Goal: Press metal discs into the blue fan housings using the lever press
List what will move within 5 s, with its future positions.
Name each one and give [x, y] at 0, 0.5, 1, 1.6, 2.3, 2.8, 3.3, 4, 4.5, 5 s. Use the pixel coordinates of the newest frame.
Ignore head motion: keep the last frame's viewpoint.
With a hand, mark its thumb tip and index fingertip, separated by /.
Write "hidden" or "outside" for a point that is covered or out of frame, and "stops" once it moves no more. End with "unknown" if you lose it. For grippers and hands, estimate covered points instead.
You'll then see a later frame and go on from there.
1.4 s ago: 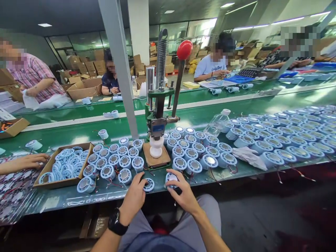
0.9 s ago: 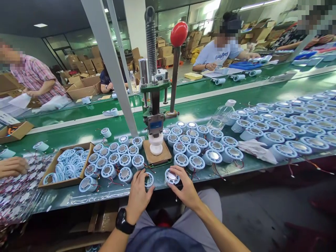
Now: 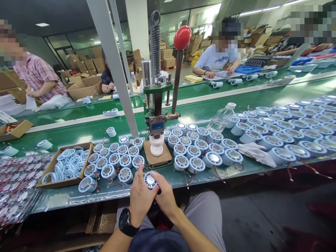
press lever with red knob: [183, 38] [183, 38] [183, 38] [183, 38] [179, 42] [206, 181] [177, 45] [181, 45] stops
blue fan housing: [151, 181] [152, 182] [152, 182] [148, 159] [156, 145] [155, 150] [155, 150] [160, 149] [110, 135] [109, 144]
blue fan housing: [111, 132] [111, 132] [111, 132] [111, 132] [111, 132] [111, 132] [125, 124] [112, 183] [114, 185] [110, 187]
light blue plastic ring: [151, 180] [152, 181] [153, 181] [148, 156] hidden hidden hidden hidden hidden hidden
left hand: [153, 183]/[142, 164] [153, 189]/[151, 172] [154, 189]/[152, 172] [154, 165]/[148, 151] [166, 150]/[161, 141] [114, 127]/[113, 121] [127, 125]/[125, 121] [114, 185]/[108, 181] [114, 192]/[107, 180] [64, 170]/[72, 166]
right hand: [155, 188]/[149, 173] [155, 188]/[153, 169] [154, 188]/[154, 168] [178, 87]/[177, 64] [171, 21]/[164, 42] [201, 183]/[192, 185] [171, 40]/[165, 35] [154, 150]/[171, 139] [110, 139]/[105, 131] [104, 145]/[105, 140]

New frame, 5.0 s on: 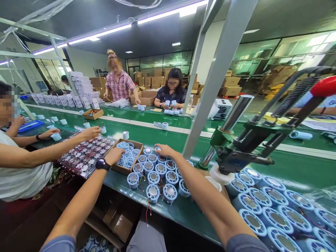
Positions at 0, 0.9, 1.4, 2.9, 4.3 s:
blue fan housing: [133, 180] [132, 177] [183, 202] [206, 220] [201, 215]
light blue plastic ring: hidden [106, 153] [148, 190] [206, 219] [201, 214]
left hand: [121, 154]/[125, 154] [101, 154]/[100, 150] [144, 182]/[144, 182] [199, 223]/[212, 201] [205, 221]/[203, 201]
right hand: [155, 149]/[155, 145] [129, 181]/[129, 173] [183, 210]/[189, 197] [200, 220]/[216, 209] [225, 218]/[221, 194]

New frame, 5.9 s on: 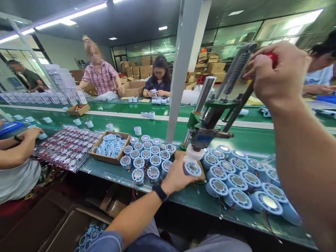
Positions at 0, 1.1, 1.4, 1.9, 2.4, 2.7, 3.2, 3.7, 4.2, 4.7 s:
press lever with red knob: [268, 62] [275, 59] [275, 59] [275, 59] [275, 59] [275, 59] [275, 59] [269, 59] stops
blue fan housing: [192, 169] [116, 166] stops
blue fan housing: [153, 174] [170, 188] [187, 191] [197, 197] [169, 186] [170, 186] [169, 186] [179, 156] [191, 156] [193, 160]
light blue plastic ring: hidden hidden [125, 150] [166, 183] [170, 185] [170, 184] [170, 184] [181, 154] hidden hidden
left hand: [197, 189]/[193, 163] [115, 141]/[114, 143] [127, 150]/[131, 147] [166, 186]/[165, 174] [169, 190]/[170, 168] [168, 190]/[170, 170] [168, 191]/[169, 173] [184, 162]/[183, 150] [195, 165]/[196, 150] [198, 166]/[191, 144]
right hand: [265, 57]/[252, 52] [167, 190]/[165, 185] [186, 197]/[182, 191] [193, 202]/[196, 191] [171, 193]/[174, 176] [171, 193]/[177, 175] [172, 195]/[171, 177] [279, 43]/[276, 34] [294, 40]/[262, 50] unknown

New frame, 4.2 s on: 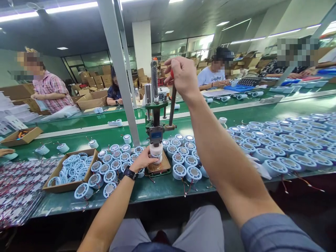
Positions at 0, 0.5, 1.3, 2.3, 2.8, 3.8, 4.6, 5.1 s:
blue fan housing: [110, 190] [110, 190] [111, 192] [154, 189] [163, 188] [163, 188] [139, 188] [139, 188]
blue fan housing: [156, 153] [158, 156] [83, 209] [103, 188] stops
left hand: [159, 160]/[158, 147] [162, 161]/[153, 143] [86, 213]/[84, 198] [91, 159]/[91, 157] [88, 156]/[89, 154] [139, 194]/[139, 177] stops

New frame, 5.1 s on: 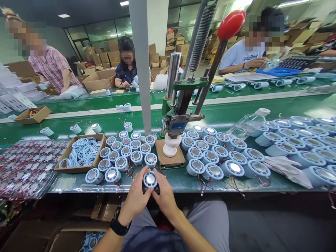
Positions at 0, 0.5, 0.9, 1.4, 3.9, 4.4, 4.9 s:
press lever with red knob: [232, 25] [232, 25] [223, 25] [224, 194] hidden [231, 23] [231, 23]
blue fan housing: [150, 180] [158, 156] [171, 144] [171, 147] [134, 169] stops
blue fan housing: hidden hidden hidden hidden hidden [218, 129] [177, 179]
light blue plastic ring: [150, 179] [158, 154] hidden hidden hidden hidden hidden
left hand: [149, 187]/[148, 166] [160, 164]/[159, 151] [174, 150]/[175, 138] [175, 154]/[171, 135] [111, 175]/[122, 160] [91, 146]/[88, 150] [156, 178]/[163, 176]
right hand: [154, 186]/[153, 168] [220, 68]/[230, 32] outside/[199, 29] [229, 201]/[224, 200] unknown

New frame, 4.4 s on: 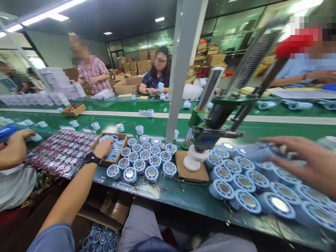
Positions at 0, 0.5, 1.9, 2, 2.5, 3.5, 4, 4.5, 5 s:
press lever with red knob: [295, 43] [295, 43] [295, 43] [295, 43] [295, 43] [277, 236] [297, 39] [292, 43] [292, 43]
blue fan housing: [261, 152] [198, 197] [180, 192] [179, 192] [182, 191] [194, 158] [196, 160] [167, 182] [168, 185]
left hand: [115, 142]/[112, 145] [174, 189]/[181, 190] [180, 198]/[179, 181] [180, 197]/[178, 181] [184, 195]/[179, 176] [199, 167]/[196, 148] [199, 171]/[194, 151] [164, 187]/[168, 173] [153, 193]/[160, 172]
right hand: [264, 151]/[256, 141] [202, 208]/[192, 203] [180, 199]/[187, 181] [180, 198]/[188, 180] [232, 162]/[233, 136] [296, 244]/[264, 224] [306, 23]/[274, 46] [278, 99]/[281, 70] [167, 191]/[162, 172]

